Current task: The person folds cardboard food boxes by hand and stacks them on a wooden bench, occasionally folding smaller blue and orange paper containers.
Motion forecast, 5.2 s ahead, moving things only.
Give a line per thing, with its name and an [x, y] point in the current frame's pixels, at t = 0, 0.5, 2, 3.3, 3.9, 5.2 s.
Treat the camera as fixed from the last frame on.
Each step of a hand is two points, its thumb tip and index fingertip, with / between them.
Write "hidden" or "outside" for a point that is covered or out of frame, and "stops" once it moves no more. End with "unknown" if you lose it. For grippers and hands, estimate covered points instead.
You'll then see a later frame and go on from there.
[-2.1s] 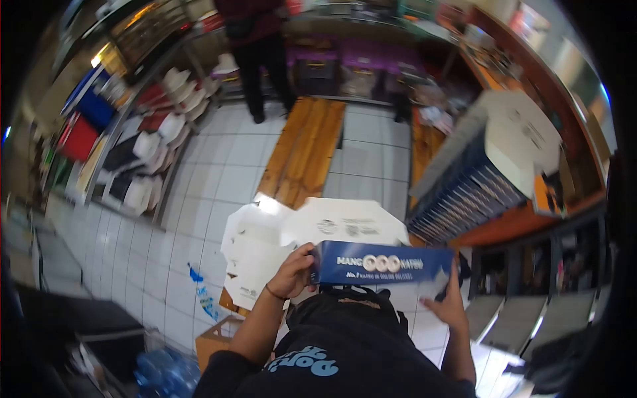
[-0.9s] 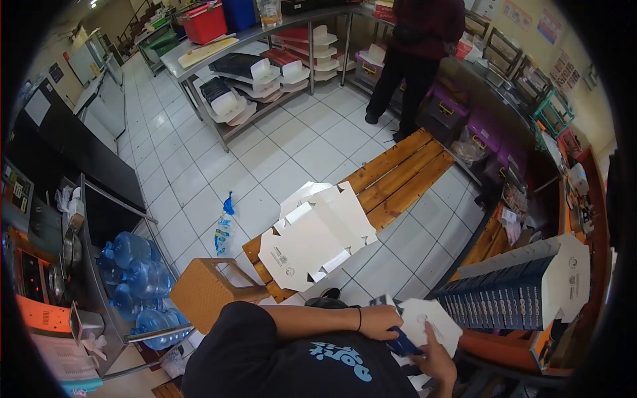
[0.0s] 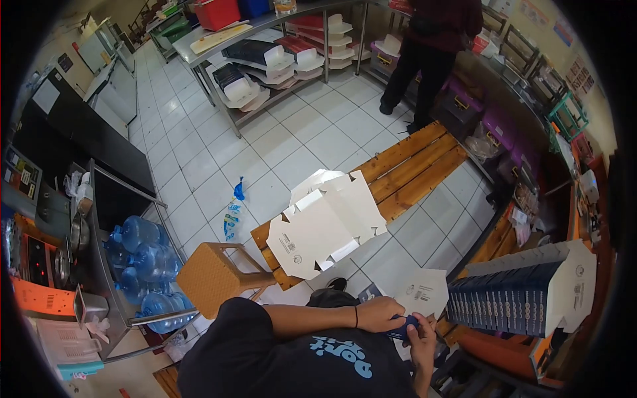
blue and white cardboard food box: [416, 310] [548, 326] [564, 295] [568, 310] [568, 300] [563, 282]
left hand: [402, 324]/[391, 320] [502, 331]/[506, 332] [554, 303]/[555, 303] [575, 317]/[572, 306] [464, 311]/[459, 298] [472, 302]/[478, 271]
right hand: [410, 326]/[413, 318] [533, 367]/[536, 351] [545, 334]/[554, 322] [562, 332]/[564, 328] [546, 331]/[560, 323] [525, 324]/[555, 321]

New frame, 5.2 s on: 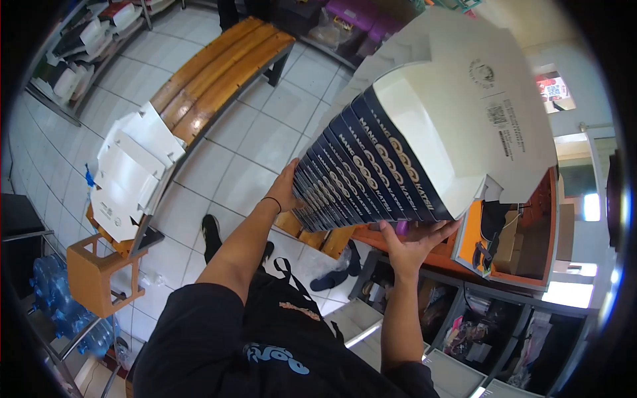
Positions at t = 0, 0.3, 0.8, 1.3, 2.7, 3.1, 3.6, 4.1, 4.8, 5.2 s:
tall stack of nested blue food boxes: [358, 174] [367, 182] [366, 179] [371, 179] [381, 181] [384, 182] [385, 180] [375, 187] stops
left hand: [302, 201]/[292, 158] [312, 206]/[299, 170] stops
right hand: [387, 224]/[461, 213] [386, 222]/[455, 216] [381, 218]/[429, 201] [366, 222]/[398, 203] [333, 225]/[357, 209] [329, 225]/[346, 211] [327, 225]/[339, 214] [323, 226]/[330, 221] [320, 229]/[326, 224] [317, 227]/[326, 218]

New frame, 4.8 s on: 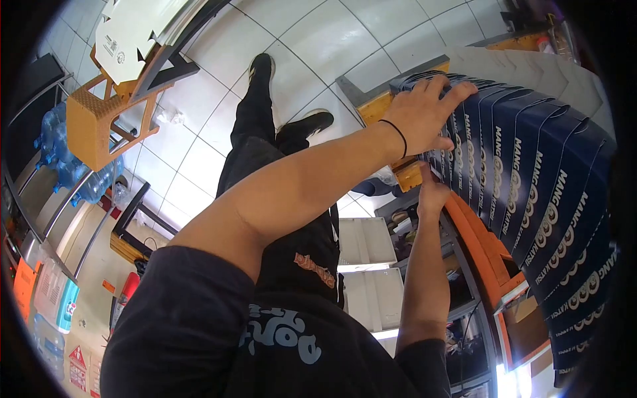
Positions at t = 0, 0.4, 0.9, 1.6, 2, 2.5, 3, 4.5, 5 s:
blue and white cardboard food box: [134, 32] [134, 32] [134, 32] [134, 32] [134, 32] outside [126, 2] hidden [18, 173]
tall stack of nested blue food boxes: [518, 174] [517, 170] [522, 175] [526, 193] [533, 194] [529, 180] stops
left hand: [448, 146]/[471, 90] [449, 145]/[471, 89] [450, 147]/[469, 88] [454, 152]/[479, 90] [378, 67]/[377, 8] [166, 19]/[156, 1] [157, 26]/[156, 0] unknown
right hand: [422, 164]/[431, 160] [418, 156]/[434, 151] [468, 251]/[486, 251] [520, 376]/[537, 374] unknown

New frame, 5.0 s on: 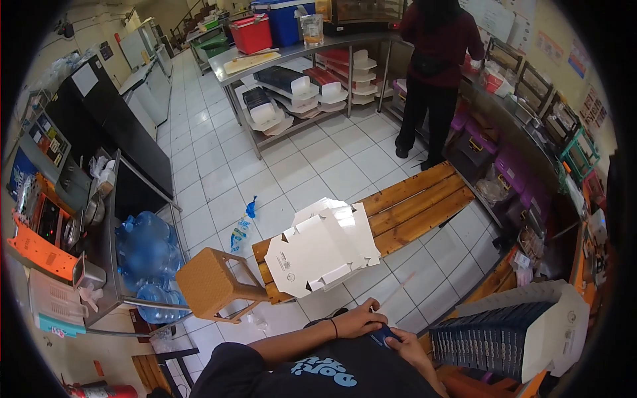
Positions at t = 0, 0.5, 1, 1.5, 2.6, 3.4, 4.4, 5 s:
blue and white cardboard food box: [386, 323] [400, 309] [418, 297] [416, 339] [417, 348] [430, 359] [553, 346] [545, 349]
left hand: [380, 327]/[383, 320] [386, 321]/[381, 324] [371, 287]/[372, 285] [372, 338]/[382, 338] [397, 340]/[398, 333] [413, 358]/[403, 360] [528, 357]/[531, 358] [526, 363]/[530, 360]
right hand: [387, 338]/[382, 331] [404, 335]/[411, 331] [440, 345]/[473, 322] [400, 368]/[394, 362] [402, 355]/[398, 351] [425, 361]/[433, 351] [533, 376]/[543, 367] [525, 380]/[541, 365]

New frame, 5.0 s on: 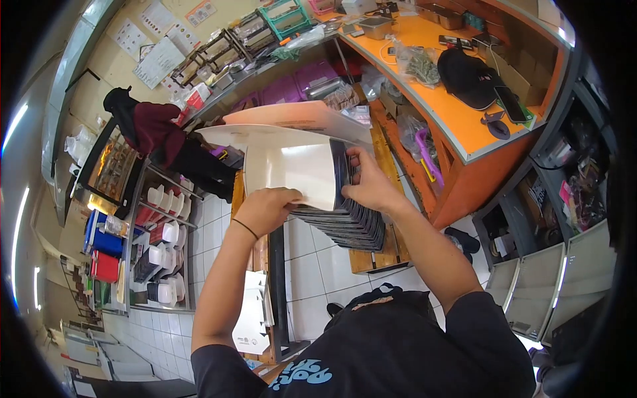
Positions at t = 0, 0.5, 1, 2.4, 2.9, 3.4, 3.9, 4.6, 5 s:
blue and white cardboard food box: [294, 169] [287, 160] [289, 153] [294, 136] stops
blue and white cardboard food box: [253, 316] [253, 316] [253, 316] hidden [259, 316] [256, 315] [253, 313] [260, 324] [271, 320]
left hand: [294, 204]/[300, 194] [330, 146]/[323, 148] [338, 152]/[333, 155] unknown
right hand: [345, 191]/[351, 153] [345, 153]/[350, 153] [346, 157]/[349, 157] unknown

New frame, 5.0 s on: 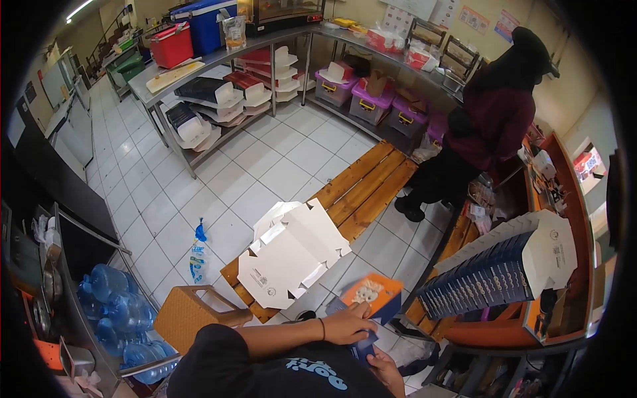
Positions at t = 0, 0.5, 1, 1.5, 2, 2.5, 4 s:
blue and white cardboard food box: [368, 313] [371, 322] [383, 314] [401, 307] [386, 349] [387, 353] [399, 328]
left hand: [366, 338]/[373, 331] [365, 339]/[368, 332] [367, 324]/[359, 325] [357, 282]/[361, 292] [359, 327]/[364, 329] [372, 347]/[385, 336] [384, 355]/[388, 346]
right hand: [368, 355]/[361, 345] [371, 351]/[366, 345] [388, 339]/[397, 336] [410, 361]/[440, 340] [373, 370]/[368, 367] [372, 358]/[362, 355] [396, 354]/[400, 344]

